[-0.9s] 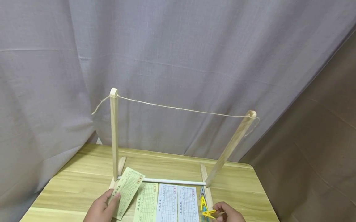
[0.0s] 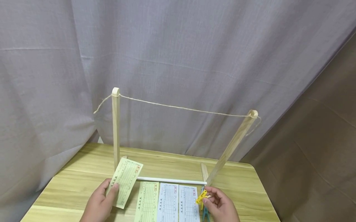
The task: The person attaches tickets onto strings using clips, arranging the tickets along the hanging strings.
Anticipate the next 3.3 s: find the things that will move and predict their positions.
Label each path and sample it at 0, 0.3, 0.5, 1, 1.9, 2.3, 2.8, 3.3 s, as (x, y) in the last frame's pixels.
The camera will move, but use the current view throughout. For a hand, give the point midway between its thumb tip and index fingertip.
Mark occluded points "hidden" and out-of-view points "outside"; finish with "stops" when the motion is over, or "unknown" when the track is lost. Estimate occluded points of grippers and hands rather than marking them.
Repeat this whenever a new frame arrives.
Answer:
green paper ticket: (125, 182) (125, 178) (127, 176) (127, 171) (126, 158) (128, 156) (129, 151) (129, 146)
yellow plastic clip: (202, 197) (202, 191) (201, 188) (198, 181) (191, 163) (183, 157) (180, 148) (172, 137)
left hand: (127, 181) (128, 177) (129, 174) (128, 168) (127, 157) (130, 155) (130, 150) (130, 146)
right hand: (209, 192) (210, 187) (209, 185) (207, 178) (201, 162) (193, 156) (191, 147) (184, 136)

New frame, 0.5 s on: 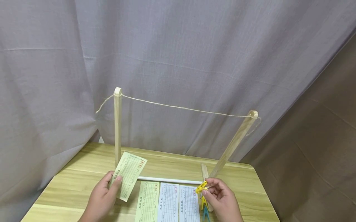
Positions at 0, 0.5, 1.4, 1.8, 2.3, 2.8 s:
green paper ticket: (127, 176) (128, 170) (127, 157) (129, 155) (130, 150) (130, 146)
yellow plastic clip: (201, 187) (198, 181) (192, 163) (184, 156) (181, 148) (173, 136)
left hand: (130, 174) (129, 168) (128, 156) (131, 154) (131, 150) (131, 146)
right hand: (209, 185) (207, 178) (202, 161) (193, 156) (192, 147) (185, 136)

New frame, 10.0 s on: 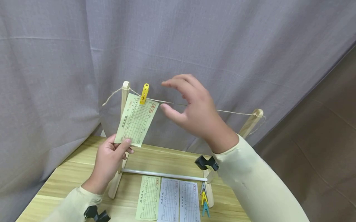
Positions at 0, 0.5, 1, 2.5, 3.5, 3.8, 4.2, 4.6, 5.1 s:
left hand: (138, 137) (139, 148) (140, 155) (149, 182) (149, 186) (150, 187) (150, 189) (151, 189) (150, 186)
right hand: (169, 95) (187, 121) (199, 146) (212, 189) (212, 212) (211, 214) (211, 215) stops

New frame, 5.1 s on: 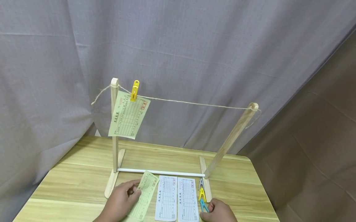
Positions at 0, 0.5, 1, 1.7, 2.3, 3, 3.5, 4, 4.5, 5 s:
green paper ticket: (143, 197) (143, 195) (142, 193) (142, 183) (144, 171) (152, 165) (158, 160) (161, 154) (163, 150) (162, 147)
blue plastic clip: (204, 205) (206, 205) (207, 199) (206, 190) (205, 179) (205, 163) (204, 150) (201, 135) (196, 127) (193, 119)
left hand: (147, 185) (147, 187) (146, 184) (146, 176) (146, 165) (153, 159) (158, 154) (161, 149) (163, 145) (162, 143)
right hand: (210, 213) (215, 209) (215, 197) (213, 188) (212, 175) (215, 162) (215, 147) (212, 133) (208, 123) (204, 116)

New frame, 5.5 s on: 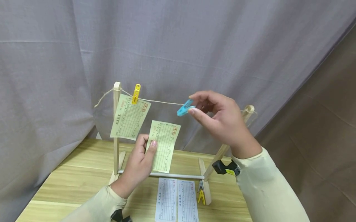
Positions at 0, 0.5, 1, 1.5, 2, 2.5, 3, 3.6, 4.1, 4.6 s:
green paper ticket: (162, 146) (160, 141) (163, 137) (163, 134) (165, 134) stops
blue plastic clip: (185, 108) (177, 100) (174, 96) (171, 97) (167, 100) (169, 100) (168, 101) stops
left hand: (162, 141) (160, 136) (162, 132) (163, 129) (164, 128) stops
right hand: (195, 106) (188, 99) (185, 94) (181, 94) (177, 96) (178, 96) (176, 96) (175, 96) stops

